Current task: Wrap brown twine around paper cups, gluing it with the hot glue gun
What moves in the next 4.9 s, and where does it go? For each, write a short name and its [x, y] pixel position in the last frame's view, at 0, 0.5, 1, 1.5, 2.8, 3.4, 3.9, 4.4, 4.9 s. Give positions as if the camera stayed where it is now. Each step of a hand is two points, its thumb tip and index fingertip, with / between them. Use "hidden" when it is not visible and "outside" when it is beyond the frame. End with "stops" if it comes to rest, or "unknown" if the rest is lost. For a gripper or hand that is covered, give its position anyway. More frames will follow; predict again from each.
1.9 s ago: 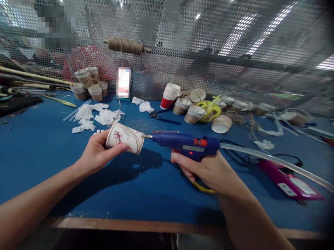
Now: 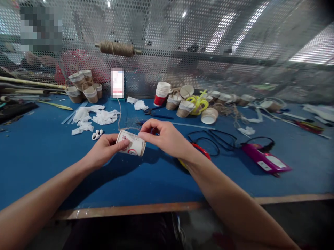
white printed paper cup: [131, 144] [133, 144] [133, 144] [134, 145] [132, 142] [132, 143] [132, 145] [126, 137] [128, 137]
brown twine strand: [133, 128] [136, 124] [137, 124] [137, 124] [136, 121] [136, 121] [135, 123] stops
left hand: [130, 141]/[132, 145] [130, 142]/[131, 146] [130, 142]/[132, 145] [130, 143]/[132, 147] [129, 143]/[133, 143] [129, 142]/[132, 144] [129, 139]/[132, 140] [126, 135]/[129, 134] [127, 137]/[130, 137]
right hand: [139, 134]/[141, 135] [143, 132]/[146, 134] [145, 132]/[147, 135] [145, 132]/[148, 136] [143, 131]/[145, 134] [144, 131]/[147, 133] [144, 130]/[146, 133] [140, 141]/[141, 142] [141, 141]/[142, 143]

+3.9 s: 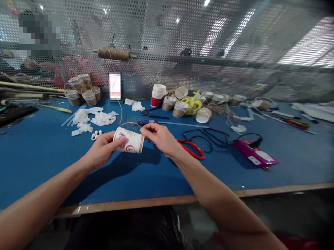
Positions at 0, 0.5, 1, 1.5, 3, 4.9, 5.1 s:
white printed paper cup: [129, 141] [124, 135] [125, 134] [122, 140] [127, 137] stops
blue hot glue gun: [147, 124] [147, 124] [147, 124] [153, 126] [150, 126] stops
scissors with red and yellow handles: [181, 147] [181, 147] [181, 147] [181, 147] [216, 146] [198, 136] [198, 136]
brown twine strand: [132, 123] [129, 123] [130, 123] [126, 128] stops
translucent glue stick piece: [196, 126] [196, 126] [196, 126] [199, 125] [205, 124] hidden hidden
left hand: [127, 138]/[130, 139] [124, 134]/[127, 133] [125, 135]/[128, 136] [120, 136]/[116, 142] [158, 112]/[154, 112] unknown
right hand: [141, 129]/[143, 132] [138, 139]/[138, 141] [139, 140]/[139, 141] [156, 124]/[158, 127] [204, 153]/[195, 153] [187, 126]/[189, 138] [187, 127]/[188, 140]

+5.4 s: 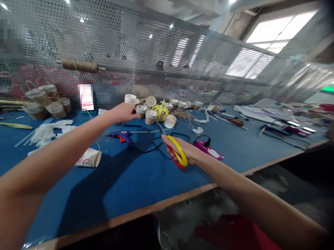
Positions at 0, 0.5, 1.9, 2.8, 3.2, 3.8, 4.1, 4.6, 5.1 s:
white printed paper cup: [89, 158] [89, 158] [89, 158] [92, 147] [91, 154] [93, 157] stops
scissors with red and yellow handles: [170, 142] [146, 162] stops
brown twine strand: [97, 144] [97, 144] [97, 144] [100, 134] [99, 141] [100, 143] stops
translucent glue stick piece: hidden [58, 135] [27, 127] [26, 136] stops
left hand: [138, 118]/[134, 114] [75, 134]/[74, 131] [33, 124]/[30, 128] [95, 149]/[97, 145] [97, 159]/[100, 153] [98, 160]/[100, 155] [98, 162]/[101, 156] [98, 159]/[100, 154] [98, 159]/[100, 154]
right hand: [161, 138]/[163, 146] [152, 142]/[151, 139] [114, 155]/[114, 147] [102, 153]/[106, 149] [107, 155]/[107, 153] [108, 158]/[109, 159] stops

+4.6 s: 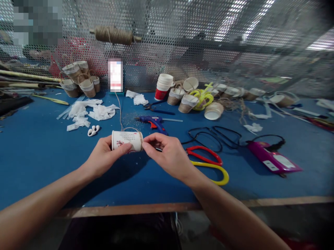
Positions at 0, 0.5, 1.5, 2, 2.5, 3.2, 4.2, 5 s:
brown twine strand: [133, 128] [133, 128] [132, 127] [133, 129] [136, 132] [134, 131] [126, 130] [118, 128]
left hand: [132, 144]/[133, 139] [132, 144]/[133, 139] [132, 144]/[133, 139] [133, 151]/[137, 144] [133, 153]/[139, 144] [133, 152]/[138, 145] [137, 139]/[138, 138] [132, 142]/[133, 141]
right hand: [145, 144]/[142, 145] [144, 146]/[143, 145] [149, 134]/[151, 143] [147, 138]/[145, 141] [147, 145]/[144, 143] [146, 147]/[142, 144] [146, 137]/[145, 139] [154, 125]/[159, 129]

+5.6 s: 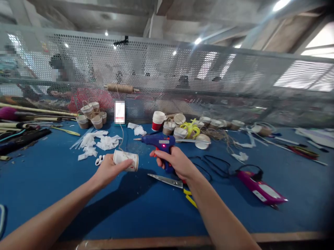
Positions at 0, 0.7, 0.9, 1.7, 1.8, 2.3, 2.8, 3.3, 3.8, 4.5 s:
white printed paper cup: [126, 161] [118, 161] [118, 162] stops
blue hot glue gun: [161, 143] [158, 166] [156, 166] [157, 170] [157, 170] [156, 173] [159, 169] [160, 170] [163, 169] [162, 168]
brown twine strand: [121, 148] [118, 152] [118, 152] [117, 153] stops
left hand: [133, 160]/[133, 161] [124, 159]/[124, 160] [125, 157]/[124, 160] [126, 158]/[126, 160] [126, 158]/[126, 160] [125, 159]/[124, 160] [126, 160]/[126, 161] [127, 161]/[127, 162] [128, 163]/[128, 162] [127, 164]/[128, 163]
right hand: [155, 151]/[153, 156] [150, 171]/[151, 171] [149, 171]/[150, 174] [151, 176]/[156, 179] [151, 175]/[155, 179] [152, 177]/[159, 181] [155, 175]/[155, 177] [154, 176]/[157, 178] [156, 176]/[160, 178] [156, 173]/[159, 177]

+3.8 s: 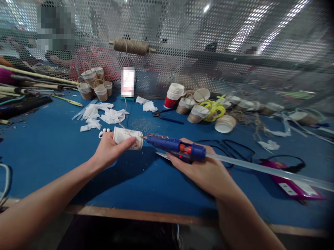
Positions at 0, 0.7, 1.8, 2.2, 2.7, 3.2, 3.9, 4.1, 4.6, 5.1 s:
blue hot glue gun: [180, 149] [180, 148] [175, 154] [178, 152] [175, 157] [179, 155] [180, 154] [181, 154] stops
right hand: [169, 156]/[173, 158] [170, 153]/[173, 158] [168, 159]/[179, 165] [169, 157]/[175, 161] [170, 161]/[175, 166] [171, 158]/[176, 162] [171, 158]/[178, 163] stops

